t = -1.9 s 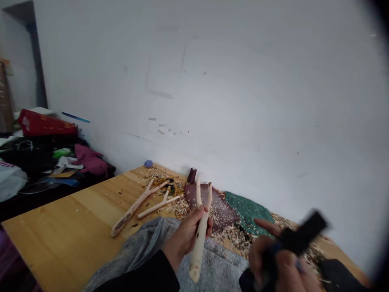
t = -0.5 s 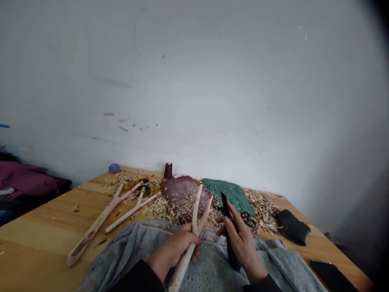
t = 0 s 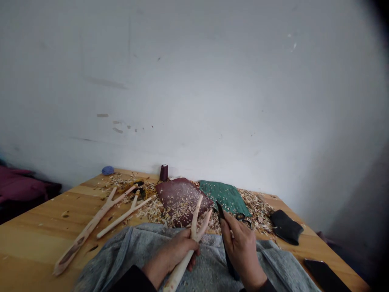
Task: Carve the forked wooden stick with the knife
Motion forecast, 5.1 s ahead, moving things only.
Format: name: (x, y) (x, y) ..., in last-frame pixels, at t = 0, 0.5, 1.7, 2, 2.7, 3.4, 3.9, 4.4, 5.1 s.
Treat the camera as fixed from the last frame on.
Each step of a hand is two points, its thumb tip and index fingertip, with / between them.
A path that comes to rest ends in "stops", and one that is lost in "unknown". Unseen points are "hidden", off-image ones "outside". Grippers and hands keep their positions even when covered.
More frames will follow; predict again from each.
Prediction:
pale forked wooden stick: (193, 243) (195, 238) (191, 224) (189, 224) (195, 227) stops
knife with blue and black handle: (226, 235) (218, 224) (215, 236) (210, 233) (210, 240) (211, 240) (212, 240) (213, 238) (210, 242)
left hand: (200, 246)/(200, 239) (204, 240)/(204, 224) (196, 223)/(195, 226) (196, 233)/(193, 229) (204, 232)/(201, 234) (206, 231)/(200, 235) (206, 231)/(199, 239) (207, 232)/(201, 239) (205, 233)/(200, 228)
right hand: (223, 223)/(220, 211) (216, 224)/(211, 213) (208, 233)/(204, 228) (206, 235)/(205, 229) (211, 244)/(205, 235) (215, 241)/(207, 237) (218, 238)/(210, 236) (219, 239)/(211, 233) (209, 242)/(203, 236)

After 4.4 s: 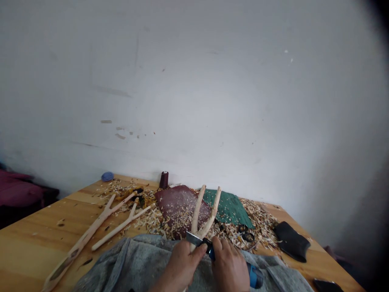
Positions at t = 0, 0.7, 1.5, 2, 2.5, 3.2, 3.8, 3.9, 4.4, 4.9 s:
left hand: (208, 246)/(203, 253) (207, 248)/(201, 241) (209, 249)/(201, 244) (210, 248)/(203, 245) (210, 248)/(202, 245) (208, 246)/(203, 241) (209, 248)/(203, 236) (209, 248)/(204, 237) (206, 246)/(205, 234) (207, 245)/(207, 238)
right hand: (221, 254)/(213, 247) (211, 258)/(205, 251) (212, 260)/(206, 254) (214, 256)/(207, 253) (214, 257)/(207, 253) (216, 254)/(209, 252) (212, 260)/(205, 253) (214, 258)/(207, 253) (217, 253)/(209, 251) (221, 251)/(215, 251)

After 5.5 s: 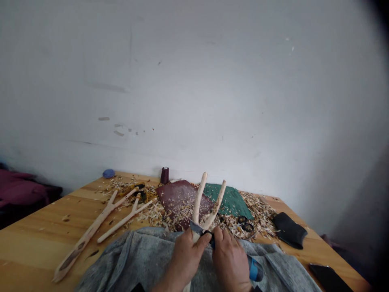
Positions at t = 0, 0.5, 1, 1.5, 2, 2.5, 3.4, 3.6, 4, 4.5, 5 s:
knife with blue and black handle: (216, 244) (230, 231) (221, 236) (214, 247) (215, 246) (216, 246) (216, 246) (215, 244) (215, 244) (215, 242) (226, 235)
left hand: (208, 233)/(207, 234) (211, 238)/(205, 240) (201, 230)/(204, 235) (207, 246)/(206, 234) (210, 239)/(205, 238) (211, 239)/(204, 238) (212, 235)/(205, 237) (212, 234)/(204, 239) (211, 234)/(202, 241) (203, 250)/(205, 231) (207, 248)/(207, 229)
right hand: (221, 239)/(215, 238) (217, 224)/(217, 230) (215, 234)/(211, 228) (218, 249)/(209, 242) (218, 246)/(210, 241) (218, 245)/(211, 244) (222, 242)/(212, 238) (220, 242)/(212, 235) (220, 244)/(209, 232) (205, 237)/(206, 233) (217, 228)/(216, 232)

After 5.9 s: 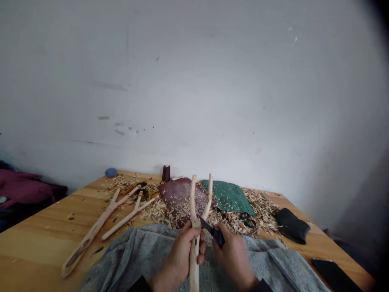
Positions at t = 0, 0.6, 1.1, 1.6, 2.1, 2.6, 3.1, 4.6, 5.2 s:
left hand: (202, 231)/(199, 229) (212, 236)/(205, 232) (215, 236)/(210, 245) (216, 236)/(212, 253) (213, 233)/(204, 252) (200, 242)/(201, 238) (204, 245)/(206, 235) (215, 237)/(209, 239) (215, 238)/(208, 240)
right hand: (219, 240)/(213, 233) (220, 241)/(213, 237) (221, 240)/(214, 236) (224, 237)/(215, 231) (221, 239)/(214, 234) (214, 234)/(211, 235) (213, 235)/(210, 238) (219, 241)/(213, 239) (218, 243)/(213, 241)

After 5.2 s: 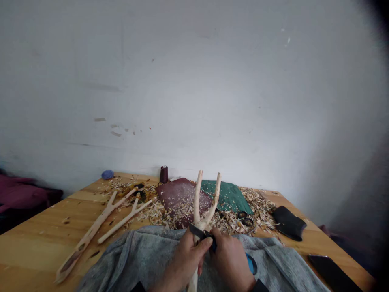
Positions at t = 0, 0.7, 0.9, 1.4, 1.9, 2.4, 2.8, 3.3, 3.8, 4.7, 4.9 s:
knife with blue and black handle: (216, 244) (216, 244) (217, 243) (215, 247) (215, 245) (216, 243) (213, 240) stops
left hand: (212, 238)/(205, 240) (211, 237)/(204, 250) (212, 236)/(207, 240) (210, 236)/(205, 237) (212, 237)/(209, 240) (212, 237)/(206, 242) (208, 234)/(200, 247) (208, 234)/(205, 236) stops
right hand: (216, 243)/(211, 242) (219, 241)/(212, 239) (219, 239)/(213, 238) (212, 244)/(208, 245) (216, 242)/(210, 242) (218, 242)/(212, 240) (213, 246)/(206, 235) (208, 239)/(206, 231) (205, 240)/(206, 234) (203, 241)/(207, 235) (205, 235)/(209, 233)

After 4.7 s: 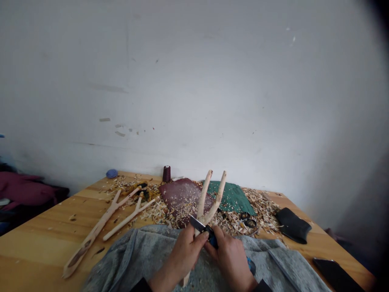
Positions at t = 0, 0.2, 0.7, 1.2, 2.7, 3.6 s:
right hand: (206, 240)/(210, 235) (208, 235)/(212, 233) (207, 244)/(206, 236) (205, 247)/(205, 243) (207, 248)/(205, 242) (210, 243)/(208, 233)

